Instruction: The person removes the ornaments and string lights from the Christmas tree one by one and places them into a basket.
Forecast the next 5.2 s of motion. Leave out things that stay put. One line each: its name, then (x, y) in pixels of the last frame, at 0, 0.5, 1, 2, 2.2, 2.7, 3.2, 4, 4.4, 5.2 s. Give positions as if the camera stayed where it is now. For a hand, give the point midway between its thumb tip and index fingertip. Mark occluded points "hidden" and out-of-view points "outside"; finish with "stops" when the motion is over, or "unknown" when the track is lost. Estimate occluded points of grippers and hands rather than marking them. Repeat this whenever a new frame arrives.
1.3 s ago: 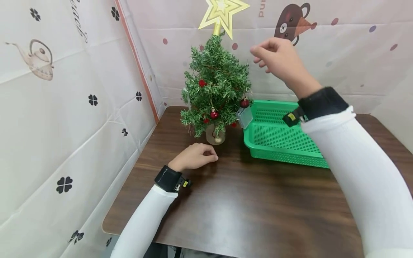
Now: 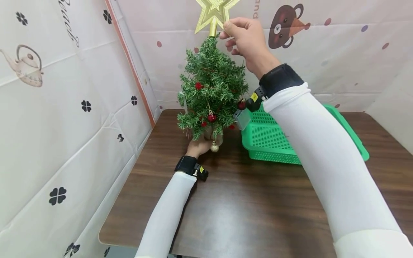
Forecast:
gold star tree topper: (216, 6) outside (252, 2) (279, 63) (275, 80) (273, 99) (269, 118) (266, 130) (267, 136) (266, 139)
right hand: (226, 23) (236, 8) (262, 11) (290, 74) (289, 87) (289, 102) (286, 116) (281, 126) (281, 132) unknown

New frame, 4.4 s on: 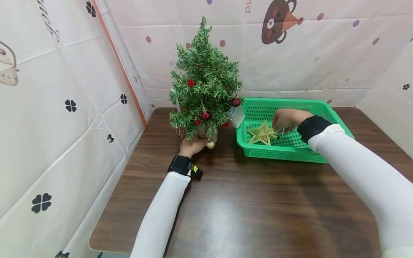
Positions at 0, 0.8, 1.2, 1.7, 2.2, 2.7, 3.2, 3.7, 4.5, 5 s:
gold star tree topper: (262, 134) (261, 137) (260, 138) (254, 143) stops
dark red bauble: (236, 101) (236, 101) (236, 101) (236, 101) (236, 101) (236, 101) (240, 98) (249, 93) (251, 82) (256, 82)

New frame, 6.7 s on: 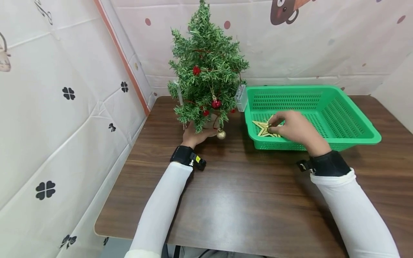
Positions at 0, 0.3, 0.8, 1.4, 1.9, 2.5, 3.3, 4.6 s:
small gold bauble: (221, 134) (221, 134) (221, 134) (221, 134) (221, 134) (222, 133) (226, 128) (262, 129)
right hand: (271, 128) (271, 134) (270, 137) (268, 133) (243, 127) (222, 134) (226, 127) (261, 132)

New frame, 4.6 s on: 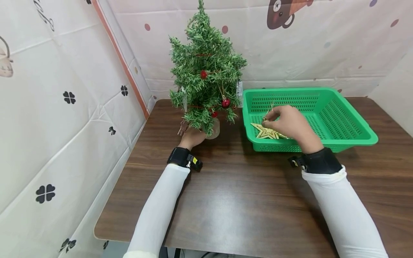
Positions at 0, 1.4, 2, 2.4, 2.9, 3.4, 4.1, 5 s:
shiny red bauble: (226, 102) (226, 102) (226, 102) (226, 102) (226, 102) (226, 101) (229, 91) (248, 89)
right hand: (266, 123) (268, 141) (258, 120) (241, 105) (228, 101) (227, 101) (230, 89) (249, 88)

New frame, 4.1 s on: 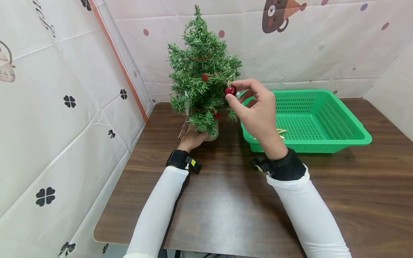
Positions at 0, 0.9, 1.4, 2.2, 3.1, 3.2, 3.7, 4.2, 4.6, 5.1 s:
shiny red bauble: (230, 91) (248, 89) (252, 93) (257, 115) (253, 139) (253, 139) (253, 140) (252, 143) hidden hidden
right hand: (231, 90) (248, 88) (254, 92) (256, 117) (252, 142) (252, 142) (252, 143) (251, 140) (244, 124) (205, 135)

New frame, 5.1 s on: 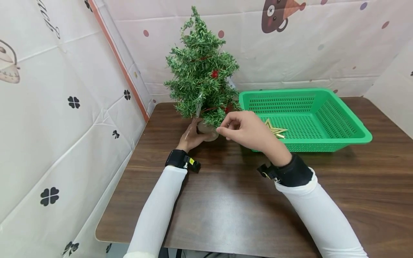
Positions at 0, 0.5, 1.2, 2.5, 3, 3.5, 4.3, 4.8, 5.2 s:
pink glitter snowflake ornament: (192, 129) (192, 129) (192, 129) (196, 130) (203, 132) (208, 131) (229, 112) (245, 101) (263, 91)
right hand: (220, 131) (201, 144) (200, 135) (203, 133) (216, 137) (222, 133) (242, 110) (259, 100) (279, 91)

